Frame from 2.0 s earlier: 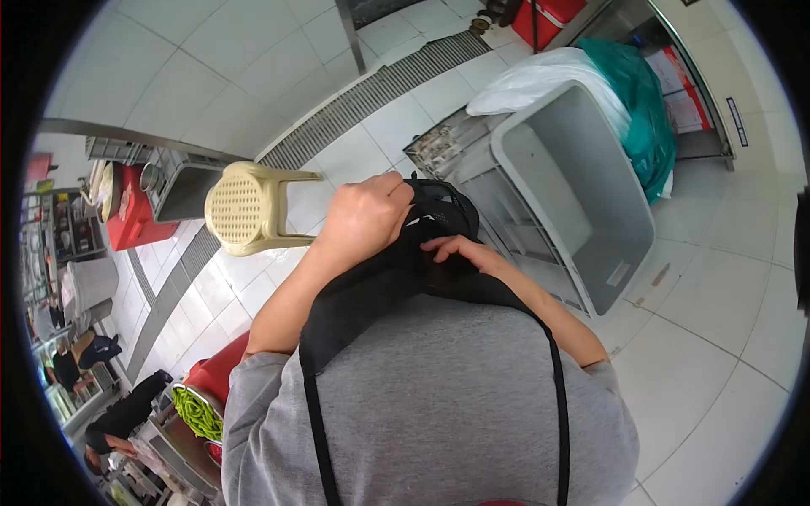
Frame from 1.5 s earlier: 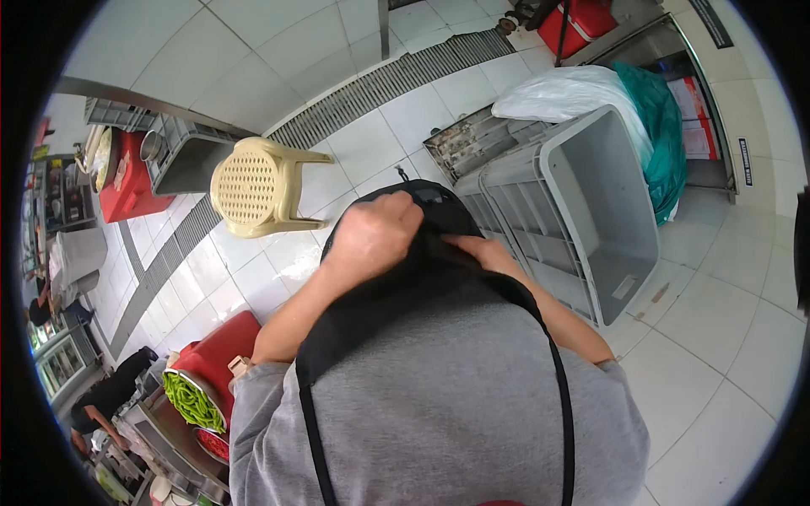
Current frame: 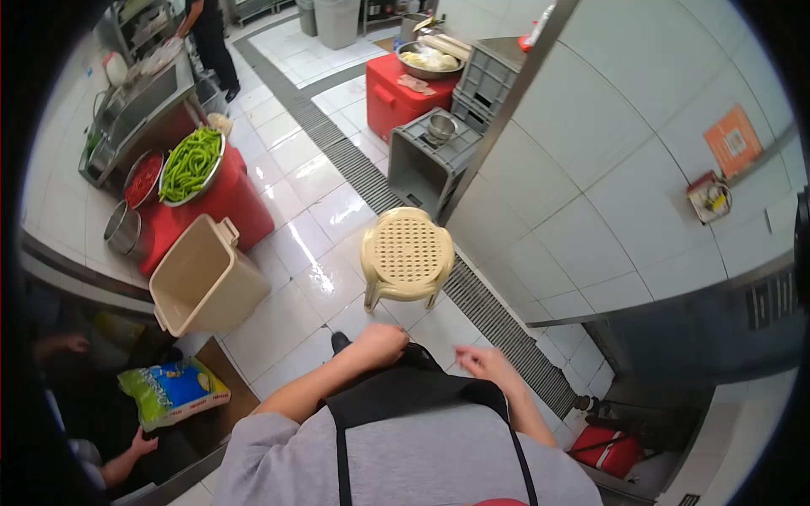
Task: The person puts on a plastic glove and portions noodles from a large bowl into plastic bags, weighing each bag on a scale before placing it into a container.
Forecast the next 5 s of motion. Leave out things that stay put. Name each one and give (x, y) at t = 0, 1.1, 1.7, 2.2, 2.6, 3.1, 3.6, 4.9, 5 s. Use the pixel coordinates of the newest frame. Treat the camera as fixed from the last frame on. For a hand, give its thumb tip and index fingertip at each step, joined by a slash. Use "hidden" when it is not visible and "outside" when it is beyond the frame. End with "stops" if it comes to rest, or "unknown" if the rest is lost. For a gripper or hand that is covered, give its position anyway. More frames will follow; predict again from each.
crumpled white tissue: hidden (327, 78) (319, 33) (335, 18) (339, 11) hidden hidden hidden hidden
left hand: (401, 349)/(396, 343) (315, 79)/(320, 72) (293, 39)/(296, 36) (333, 19)/(338, 18) (342, 7)/(339, 12) outside (375, 14)/(370, 18) (414, 23)/(416, 22) (414, 19)/(416, 18)
right hand: (460, 358)/(457, 350) (324, 71)/(334, 70) (327, 23)/(317, 32) (353, 14)/(352, 18) (370, 7)/(369, 9) (373, 2)/(373, 4) (390, 26)/(387, 31) (417, 32)/(423, 32) (423, 27)/(427, 29)

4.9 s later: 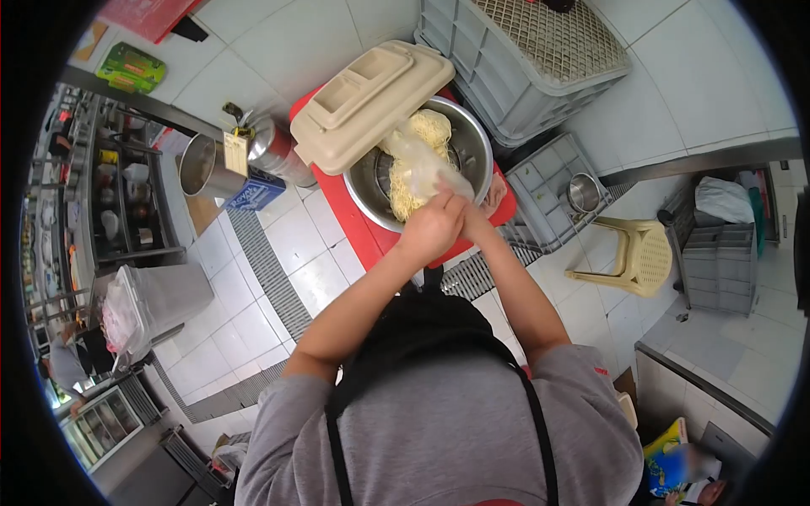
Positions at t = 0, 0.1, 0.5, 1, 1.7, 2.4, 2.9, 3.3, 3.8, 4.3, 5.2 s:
large steel bowl: (419, 166) (419, 166) (419, 166) (419, 166) (418, 172) (425, 177) (423, 181) (426, 181) stops
left hand: (463, 212)/(460, 204) (445, 210)/(442, 202) (442, 249)/(439, 242) (440, 242)/(430, 242) (393, 213)/(378, 195) (373, 211)/(358, 208) (372, 215)/(358, 212) (373, 213)/(351, 212) (372, 209)/(356, 208) stops
right hand: (440, 198)/(434, 178) (452, 182)/(438, 168) (463, 173)/(453, 155) (467, 154)/(456, 125) (416, 187)/(424, 145) (420, 161)/(424, 146) (413, 154)/(410, 132) (412, 203)/(396, 192) (425, 167)/(430, 158) (416, 142)/(421, 123) (394, 177)/(388, 146)

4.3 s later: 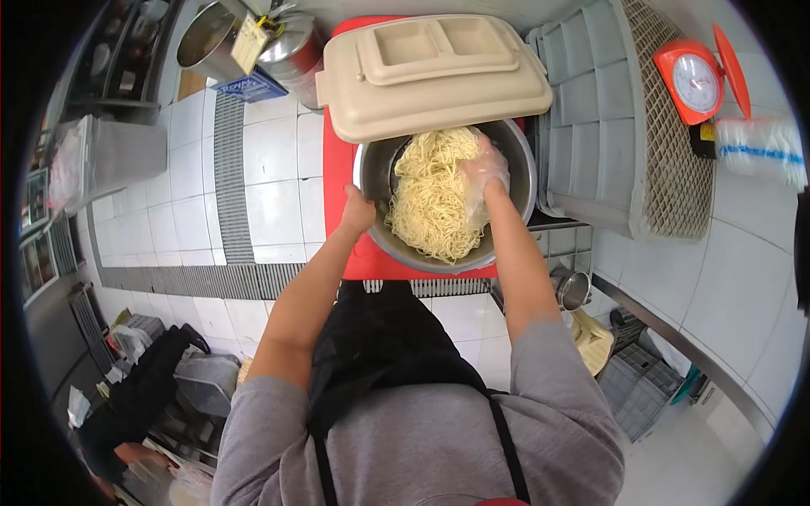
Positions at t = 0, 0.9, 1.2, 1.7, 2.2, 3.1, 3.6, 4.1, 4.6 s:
pile of yellow noodles: (438, 194) (427, 192) (424, 194) (455, 212) (442, 198) (434, 197) (429, 199) (429, 193) (429, 191)
right hand: (463, 158)/(479, 137) (415, 186)/(430, 145) (448, 180)/(467, 157) (532, 190)/(552, 168) (412, 194)/(434, 168) (467, 179)/(483, 161) (464, 188)/(472, 162) (428, 178)/(446, 168) (450, 184)/(451, 165)

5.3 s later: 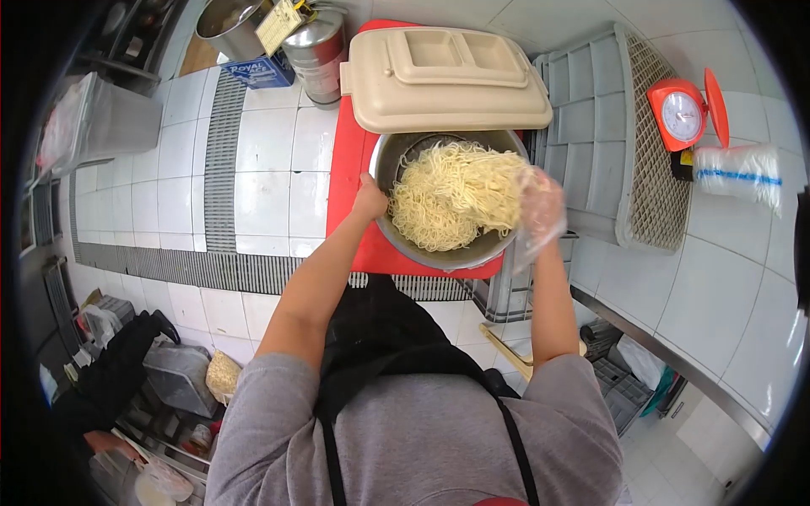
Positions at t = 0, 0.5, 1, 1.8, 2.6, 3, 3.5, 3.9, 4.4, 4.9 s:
beige plastic lid: (448, 78) (448, 78) (448, 78) (464, 83) (468, 84) (376, 63) (195, 159) (174, 181) (192, 171) (199, 154)
pile of yellow noodles: (458, 195) (471, 196) (446, 189) (460, 187) (459, 189) (465, 192) (492, 173) (443, 180) (439, 180) (447, 184)
left hand: (380, 189)/(366, 177) (380, 189)/(366, 176) (379, 186)/(364, 173) (437, 69)/(427, 48) (467, 70)/(450, 51) (321, 52)/(312, 46) (164, 167)/(159, 166) (151, 192)/(147, 198) (162, 183)/(159, 187) (163, 171)/(162, 172)
right hand: (513, 177)/(517, 164) (536, 214)/(537, 191) (446, 181)/(455, 160) (478, 215)/(480, 194) (458, 196)/(461, 178) (480, 217)/(500, 200) (588, 208)/(616, 165) (515, 178)/(527, 163) (471, 203)/(490, 189) (543, 214)/(552, 190)

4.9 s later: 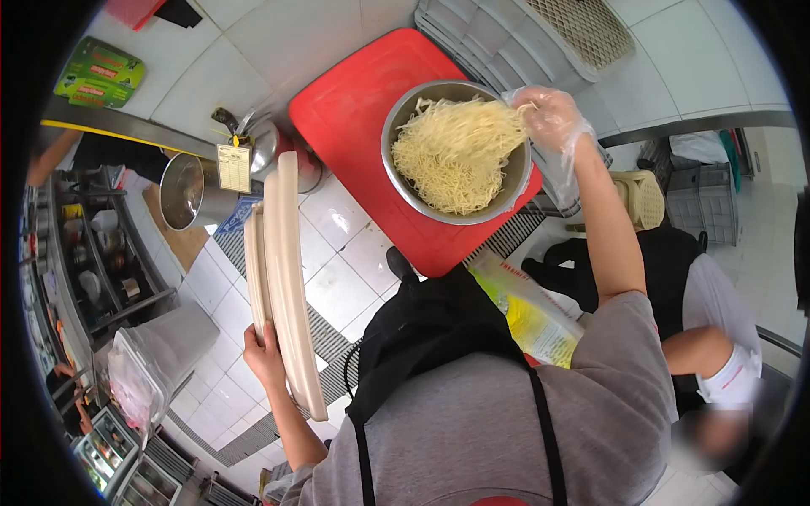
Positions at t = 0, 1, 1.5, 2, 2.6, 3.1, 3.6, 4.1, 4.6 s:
beige plastic lid: (281, 286) (271, 288) (270, 293) (241, 311) (228, 309) (226, 308) (248, 327) (251, 352) (236, 362)
left hand: (265, 320)/(263, 323) (259, 319)/(257, 323) (257, 333)/(254, 339) (219, 322)/(215, 326) (202, 325)/(198, 324) (201, 319)/(196, 311) (223, 336)/(217, 318) (226, 367)/(218, 350) (210, 376)/(203, 362)
right hand: (527, 114)/(518, 94) (517, 139)/(512, 117) (483, 142)/(477, 142) (428, 163)/(435, 154) (471, 207)/(472, 202) (375, 411)/(378, 408) (332, 467)/(335, 465) (320, 447)/(324, 446) (306, 483)/(307, 480)

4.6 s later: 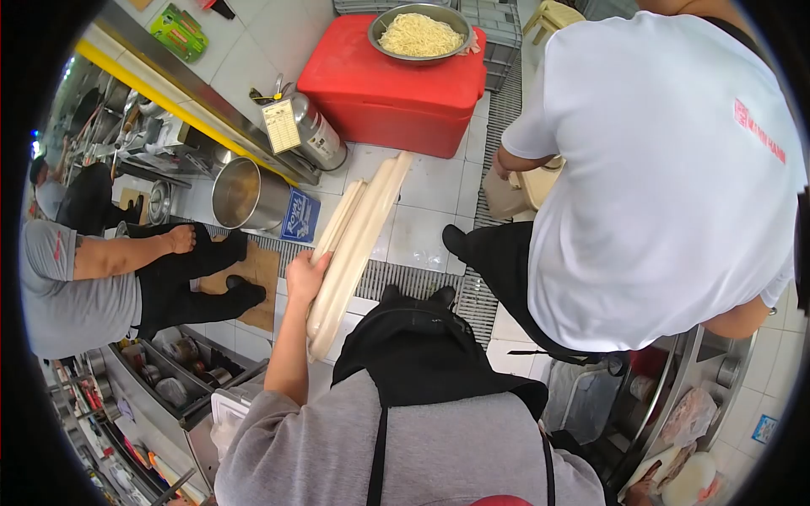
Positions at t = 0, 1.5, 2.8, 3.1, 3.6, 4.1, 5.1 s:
beige plastic lid: (354, 253) (333, 230) (380, 149) (399, 140) (411, 140) (470, 39) (470, 39)
left hand: (328, 251)/(315, 253) (311, 224)/(296, 215) (362, 157)/(359, 141) (382, 154)/(383, 141) (376, 156)/(378, 150) (431, 143)/(424, 119) (562, 21)/(554, 28)
right hand: (516, 429)/(514, 428) (478, 438)/(483, 421) (484, 433)/(487, 436) (507, 374)/(512, 375) (536, 191)/(537, 193) (621, 177)/(620, 180) (649, 77)/(647, 81)

